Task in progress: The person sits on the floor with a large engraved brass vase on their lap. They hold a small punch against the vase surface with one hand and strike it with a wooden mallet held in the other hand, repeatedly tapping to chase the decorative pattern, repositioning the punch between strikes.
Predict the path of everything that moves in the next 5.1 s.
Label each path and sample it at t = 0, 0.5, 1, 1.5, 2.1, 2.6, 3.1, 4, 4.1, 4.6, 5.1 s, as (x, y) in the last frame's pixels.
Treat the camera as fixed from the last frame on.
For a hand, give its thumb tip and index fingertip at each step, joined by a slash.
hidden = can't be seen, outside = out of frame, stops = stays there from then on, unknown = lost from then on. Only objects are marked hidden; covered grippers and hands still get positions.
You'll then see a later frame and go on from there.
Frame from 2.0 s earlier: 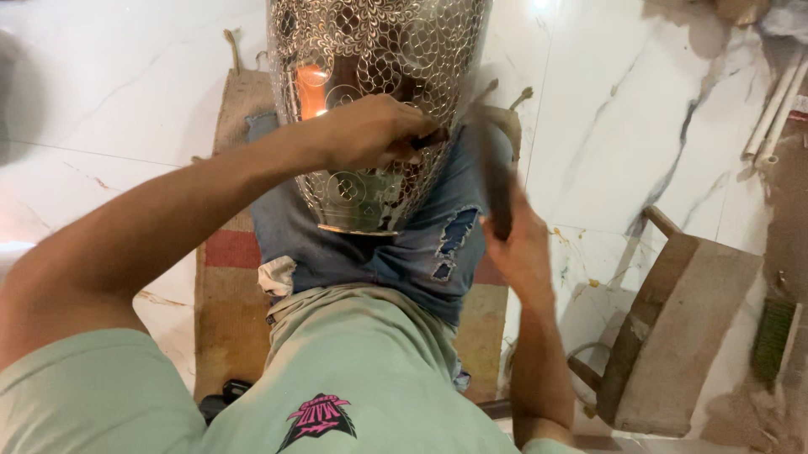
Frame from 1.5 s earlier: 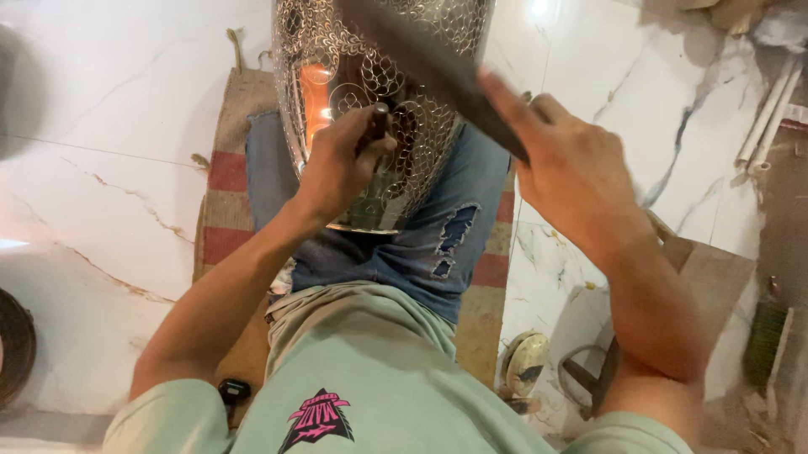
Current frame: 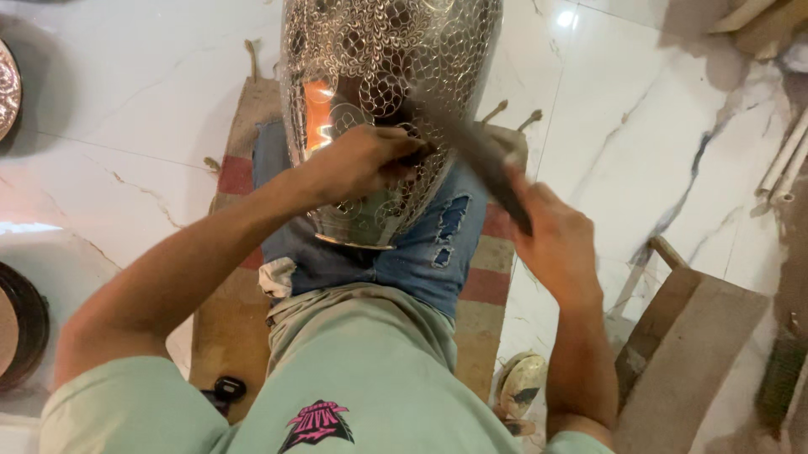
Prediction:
dark wooden mallet stick: (489, 173) (448, 263) (437, 267) (437, 267) (437, 267) (437, 267) (437, 267) (476, 216) (534, 213) (490, 170) (448, 154)
small dark metal punch: (413, 153) (246, 105) (231, 198) (237, 199) (241, 192) (249, 188) (251, 172) (429, 177) (429, 178) (399, 154) (359, 169)
left hand: (411, 177)/(423, 151) (267, 111)/(253, 90) (237, 193)/(223, 181) (241, 196)/(228, 183) (249, 190)/(237, 177) (258, 187)/(248, 175) (266, 172)/(252, 158) (417, 201)/(448, 175) (415, 200)/(447, 178) (405, 177)/(420, 147) (377, 176)/(365, 161)
right hand: (507, 204)/(546, 146) (442, 260)/(470, 226) (440, 102)/(465, 59) (464, 111)/(483, 78) (549, 203)/(537, 127) (642, 453)/(627, 413) (500, 287)/(533, 215) (467, 258)/(498, 228) (481, 250)/(527, 223) (516, 205)/(532, 143) (500, 180)/(420, 118)

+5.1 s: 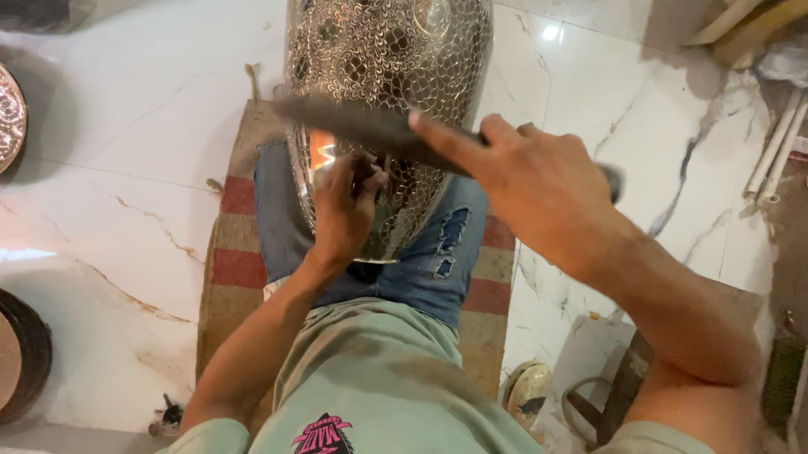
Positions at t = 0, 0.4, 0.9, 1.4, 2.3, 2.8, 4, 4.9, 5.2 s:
dark wooden mallet stick: (448, 146) (432, 137) (501, 147) (482, 164) (498, 217) (456, 136) (402, 139) (480, 129) (480, 156)
small dark metal punch: (362, 170) (346, 184) (369, 166) (402, 165) (430, 175) (380, 142) (349, 180) (398, 150) (403, 155)
left hand: (380, 177)/(368, 163) (368, 178)/(349, 170) (386, 165)/(377, 151) (408, 180)/(415, 159) (414, 191)/(442, 176) (392, 164)/(389, 129) (370, 172)/(353, 155) (402, 166)/(402, 143) (408, 169)/(410, 148)
right hand: (495, 172)/(421, 117) (464, 155)/(380, 119) (508, 157)/(442, 105) (503, 195)/(506, 131) (465, 250)/(520, 215) (527, 186)/(477, 121) (469, 170)/(385, 118) (498, 152)/(476, 83) (522, 192)/(485, 136)

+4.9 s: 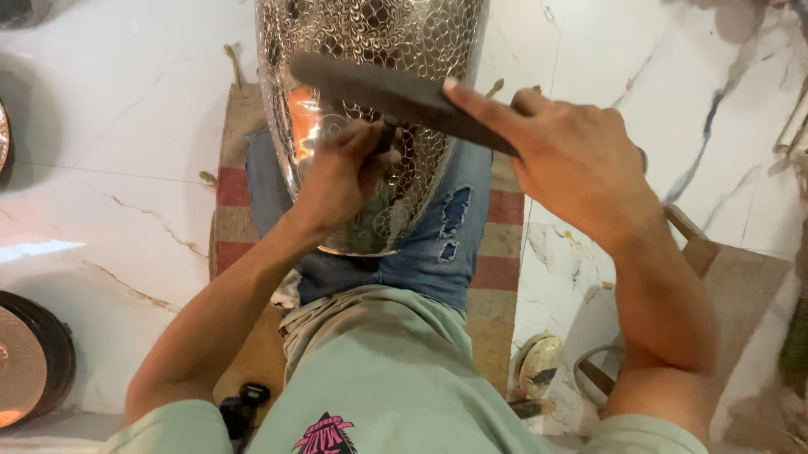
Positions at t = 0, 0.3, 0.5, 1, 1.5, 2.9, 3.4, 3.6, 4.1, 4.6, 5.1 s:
dark wooden mallet stick: (467, 116) (474, 139) (497, 113) (570, 192) (508, 254) (465, 83) (517, 143) (502, 196) (565, 185) (512, 54) (421, 97)
small dark metal punch: (384, 136) (391, 141) (388, 118) (435, 160) (437, 201) (384, 123) (425, 139) (442, 161) (447, 151) (404, 118) (367, 134)
left hand: (390, 153)/(388, 128) (398, 156)/(398, 132) (408, 145)/(408, 108) (426, 182)/(454, 156) (423, 206)/(444, 209) (398, 146)/(392, 117) (426, 162)/(444, 130) (434, 174)/(459, 153) (431, 174)/(459, 151) (410, 145)/(414, 108) (389, 147)/(377, 125)
right hand: (493, 136)/(461, 60) (524, 174)/(479, 115) (497, 188)/(533, 114) (495, 232)/(549, 198) (455, 261)/(480, 262) (517, 145)/(491, 61) (515, 196)/(564, 133) (493, 241)/(539, 201) (502, 226)/(549, 191) (512, 145)/(543, 35) (494, 129)/(405, 65)

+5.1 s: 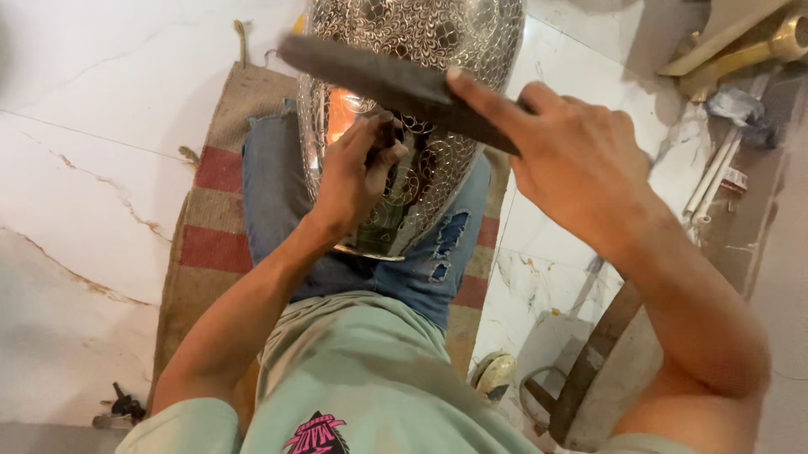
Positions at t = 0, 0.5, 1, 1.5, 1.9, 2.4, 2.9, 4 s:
dark wooden mallet stick: (461, 110) (462, 116) (453, 216) (427, 228) (518, 216) (481, 193) (521, 215) (515, 226)
small dark metal punch: (381, 134) (388, 135) (228, 128) (251, 117) (388, 94) (446, 158) (443, 175) (448, 175)
left hand: (399, 151)/(393, 128) (402, 151)/(395, 132) (244, 123)/(225, 115) (271, 119)/(251, 102) (410, 119)/(402, 70) (432, 177)/(462, 153) (431, 192)/(457, 179) (438, 192)/(464, 180)
right hand: (516, 153)/(459, 77) (524, 161)/(463, 84) (487, 244)/(445, 191) (440, 265)/(453, 222) (481, 244)/(519, 222) (464, 229)/(506, 191) (467, 234)/(502, 207) (458, 245)/(488, 222)

